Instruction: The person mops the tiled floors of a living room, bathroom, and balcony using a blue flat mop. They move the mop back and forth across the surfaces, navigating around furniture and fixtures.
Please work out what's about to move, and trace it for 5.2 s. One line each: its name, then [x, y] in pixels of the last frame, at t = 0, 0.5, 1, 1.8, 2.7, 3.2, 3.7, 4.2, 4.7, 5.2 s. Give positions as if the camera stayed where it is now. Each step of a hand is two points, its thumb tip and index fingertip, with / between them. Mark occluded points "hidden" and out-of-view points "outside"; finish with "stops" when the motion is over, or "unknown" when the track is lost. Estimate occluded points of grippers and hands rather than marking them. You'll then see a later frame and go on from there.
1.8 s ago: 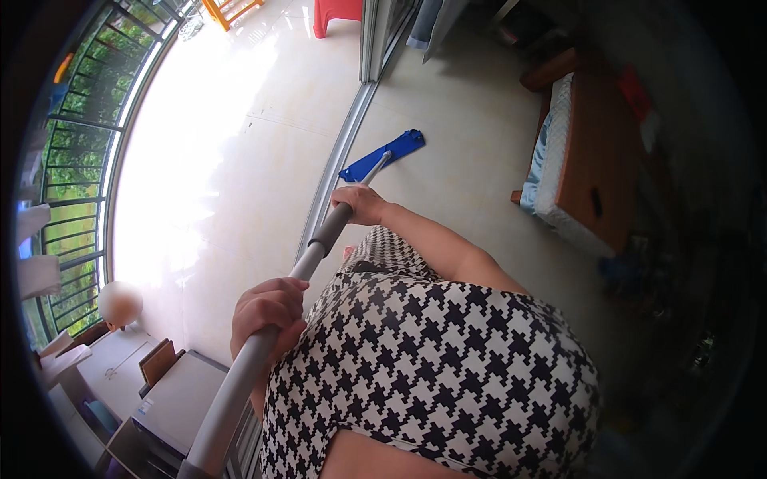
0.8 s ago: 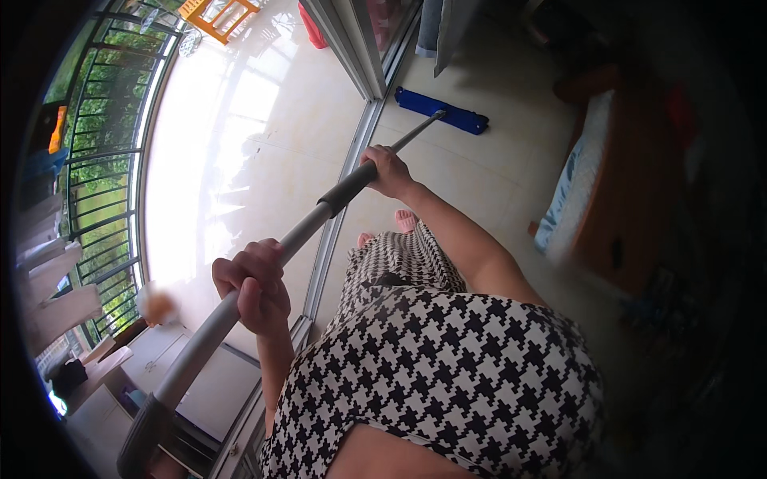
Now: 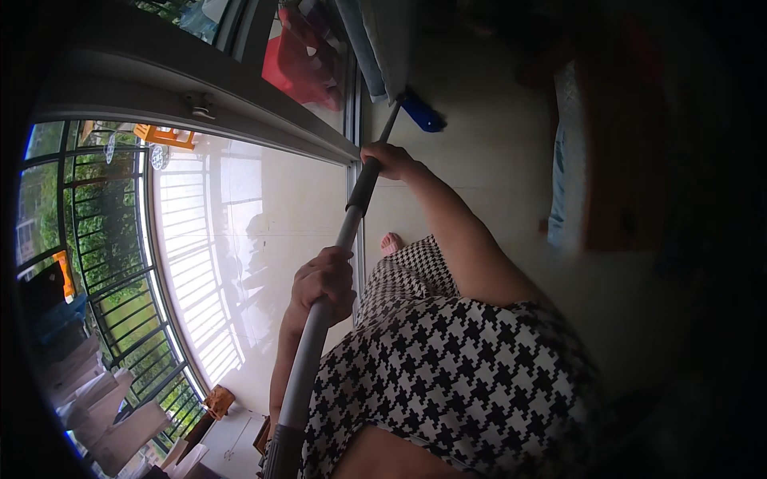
blue flat mop with grey handle: [363, 187] [340, 174] [370, 209] [337, 246] [363, 195] [337, 248] [368, 261] [352, 258] [362, 217] [342, 241]
left hand: [349, 284]/[337, 293] [309, 297]/[286, 294] [317, 297]/[298, 296] [260, 372]/[263, 364] [326, 288]/[308, 287] [283, 334]/[272, 323] [299, 316]/[288, 311] [247, 333]/[252, 337] [282, 289]/[283, 286] [252, 304]/[254, 302]
right hand: [368, 166]/[368, 161] [350, 157]/[352, 150] [377, 190]/[391, 182] [349, 234]/[350, 223] [366, 178]/[379, 169] [353, 237]/[355, 220] [387, 258]/[389, 240] [365, 245]/[366, 239] [375, 200]/[374, 193] [362, 224]/[364, 216]

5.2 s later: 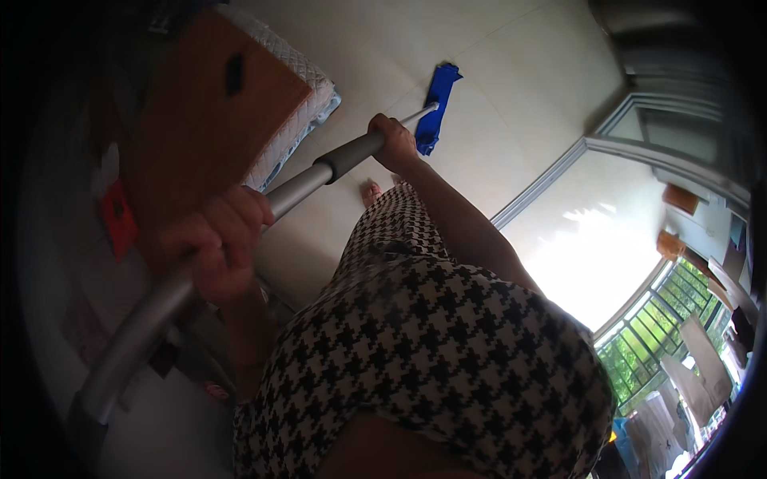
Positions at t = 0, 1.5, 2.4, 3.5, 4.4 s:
blue flat mop with grey handle: [350, 156] [432, 113] [322, 203] [420, 137] [319, 197]
left hand: [210, 246]/[214, 242] [344, 206]/[334, 188] [179, 389]/[177, 352] [335, 235]/[314, 238] [253, 379]/[240, 361]
right hand: [369, 140]/[373, 131] [442, 97]/[432, 94] [350, 183]/[351, 172] [428, 123]/[428, 118] [342, 177]/[341, 167]

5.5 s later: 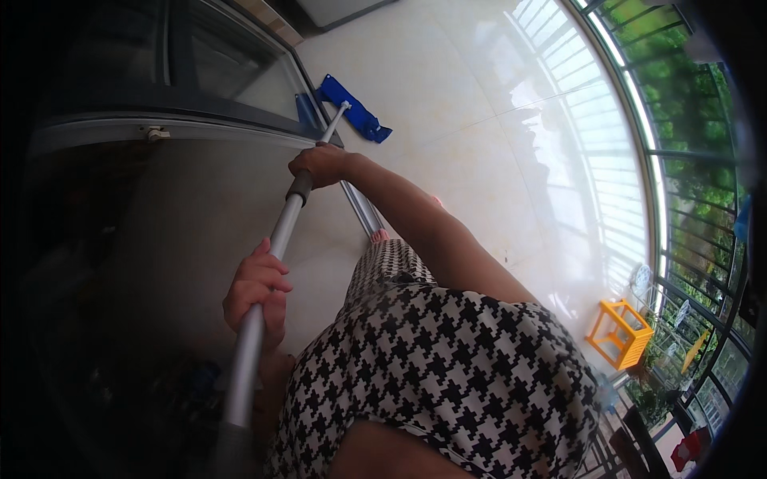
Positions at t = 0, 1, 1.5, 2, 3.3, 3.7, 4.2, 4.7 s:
blue flat mop with grey handle: [300, 189] [349, 228] [283, 278] [298, 205] [320, 239] [312, 184] [324, 216] [337, 241]
left hand: [278, 291]/[271, 294] [294, 305]/[278, 312] [240, 394]/[225, 379] [304, 292]/[281, 286] [266, 351]/[248, 348] [287, 276]/[266, 278] [279, 330]/[260, 325] [280, 334]/[261, 337]
right hand: [307, 188]/[300, 178] [368, 205]/[372, 200] [301, 275]/[295, 262] [307, 191]/[304, 180] [331, 226]/[331, 216] [315, 177]/[313, 167] [340, 199]/[344, 189] [351, 223]/[359, 218]

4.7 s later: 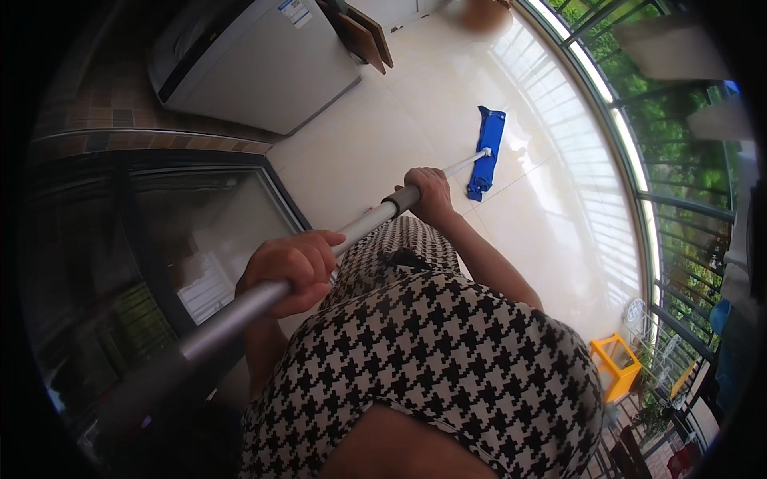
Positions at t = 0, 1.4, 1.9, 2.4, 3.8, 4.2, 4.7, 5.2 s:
blue flat mop with grey handle: [399, 201] [388, 161] [420, 93] [387, 179] [403, 195] [417, 173] [376, 199] [307, 235]
left hand: [331, 291]/[305, 290] [318, 258]/[287, 253] [384, 192]/[368, 193] [287, 282]/[266, 253] [344, 310]/[329, 291] [370, 255]/[357, 246] [309, 302]/[292, 289] [208, 417]/[186, 373]
right hand: [398, 189]/[409, 186] [390, 149]/[392, 145] [412, 84]/[412, 78] [389, 181]/[399, 157] [400, 190]/[405, 184] [414, 163]/[419, 161] [382, 190]/[388, 183] [318, 236]/[308, 229]

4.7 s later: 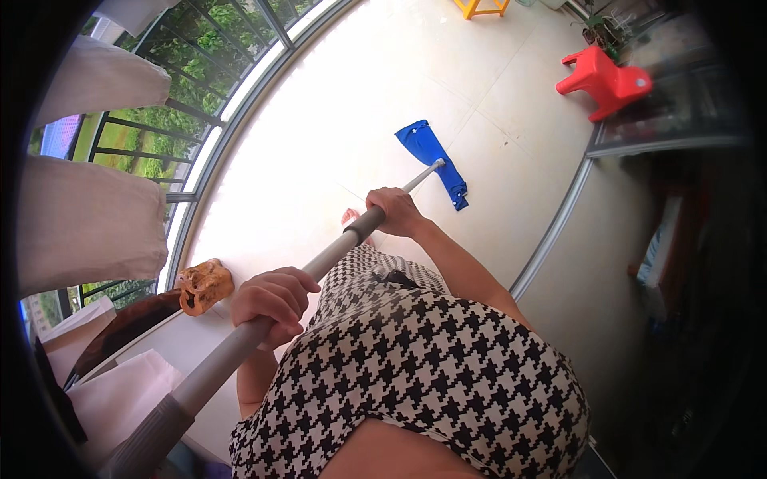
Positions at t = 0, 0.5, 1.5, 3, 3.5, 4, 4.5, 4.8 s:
blue flat mop with grey handle: [364, 225] [299, 261] [381, 196] [392, 207] [373, 175] [348, 177] [369, 188] [400, 163]
left hand: [307, 328]/[290, 316] [217, 441]/[191, 399] [332, 385]/[351, 337] [346, 333]/[347, 325] [357, 286]/[335, 294] [331, 280]/[318, 282] [361, 294]/[362, 293] [390, 256]/[391, 260]
right hand: [369, 215]/[374, 208] [307, 261]/[298, 253] [386, 171]/[390, 166] [391, 188]/[395, 188] [368, 163]/[371, 161] [347, 163]/[349, 158] [369, 173]/[368, 166] [392, 151]/[393, 145]

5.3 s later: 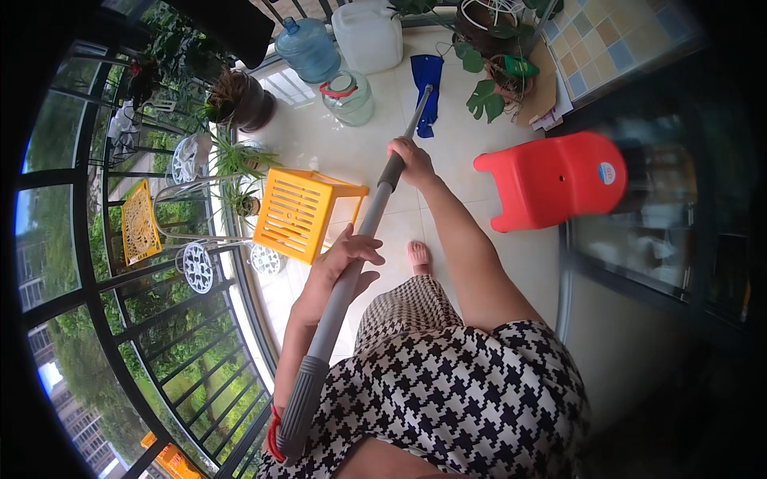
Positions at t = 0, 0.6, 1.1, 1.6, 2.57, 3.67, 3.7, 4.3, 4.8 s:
blue flat mop with grey handle: [389, 175] [309, 276] [323, 214] [317, 280] [297, 210] [312, 244] [347, 211] [319, 234] [310, 277]
yellow slatted plastic stool: [303, 213] [303, 213] [303, 213] [303, 213] [267, 206] [254, 262] stops
left hand: [373, 277]/[374, 261] [224, 420]/[217, 409] [287, 348]/[259, 327] [212, 396]/[194, 371] [273, 307]/[247, 299] [291, 354]/[276, 356] [311, 338]/[296, 337] [239, 340]/[229, 323] [245, 375]/[228, 355]
right hand: [394, 159]/[393, 154] [325, 251]/[327, 249] [333, 191]/[336, 188] [344, 270]/[339, 264] [319, 201]/[314, 189] [341, 211]/[354, 202] [350, 198]/[362, 189] [338, 220]/[339, 210] [322, 273]/[325, 264]

